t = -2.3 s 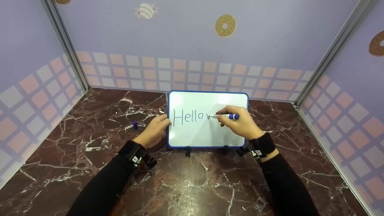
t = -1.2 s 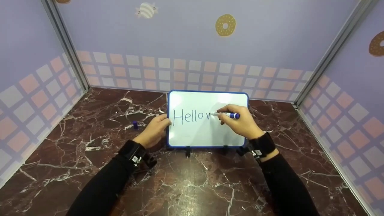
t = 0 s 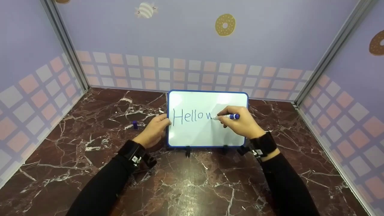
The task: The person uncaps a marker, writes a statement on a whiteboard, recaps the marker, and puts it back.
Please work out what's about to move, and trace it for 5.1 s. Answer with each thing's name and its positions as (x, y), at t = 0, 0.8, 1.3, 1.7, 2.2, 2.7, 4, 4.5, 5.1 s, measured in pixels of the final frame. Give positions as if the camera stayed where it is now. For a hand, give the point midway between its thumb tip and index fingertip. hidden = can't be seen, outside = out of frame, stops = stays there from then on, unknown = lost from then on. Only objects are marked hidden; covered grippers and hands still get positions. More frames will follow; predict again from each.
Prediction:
white and blue marker: (226, 118) (227, 114) (228, 113) (228, 114) (230, 114) stops

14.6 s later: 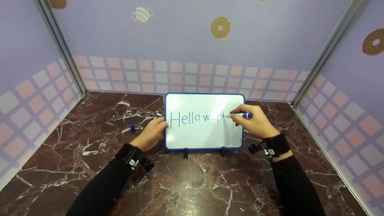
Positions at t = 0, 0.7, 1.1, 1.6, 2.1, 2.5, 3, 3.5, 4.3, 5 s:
white and blue marker: (238, 116) (238, 119) (238, 118) (241, 117) (247, 112) (246, 111) (245, 111) (245, 112) (244, 116) (243, 118)
right hand: (229, 114) (228, 117) (228, 118) (231, 116) (238, 110) (237, 109) (236, 109) (236, 111) (234, 116) (234, 117)

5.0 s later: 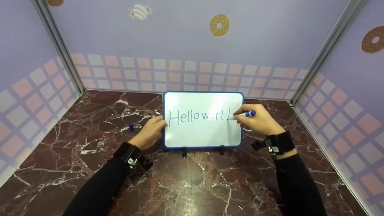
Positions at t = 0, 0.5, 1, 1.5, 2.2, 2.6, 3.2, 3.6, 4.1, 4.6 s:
white and blue marker: (242, 116) (241, 116) (242, 114) (244, 113) (245, 115) (245, 115) (247, 114) (250, 109) stops
right hand: (233, 116) (232, 116) (232, 113) (233, 112) (235, 115) (236, 114) (237, 113) (241, 107) stops

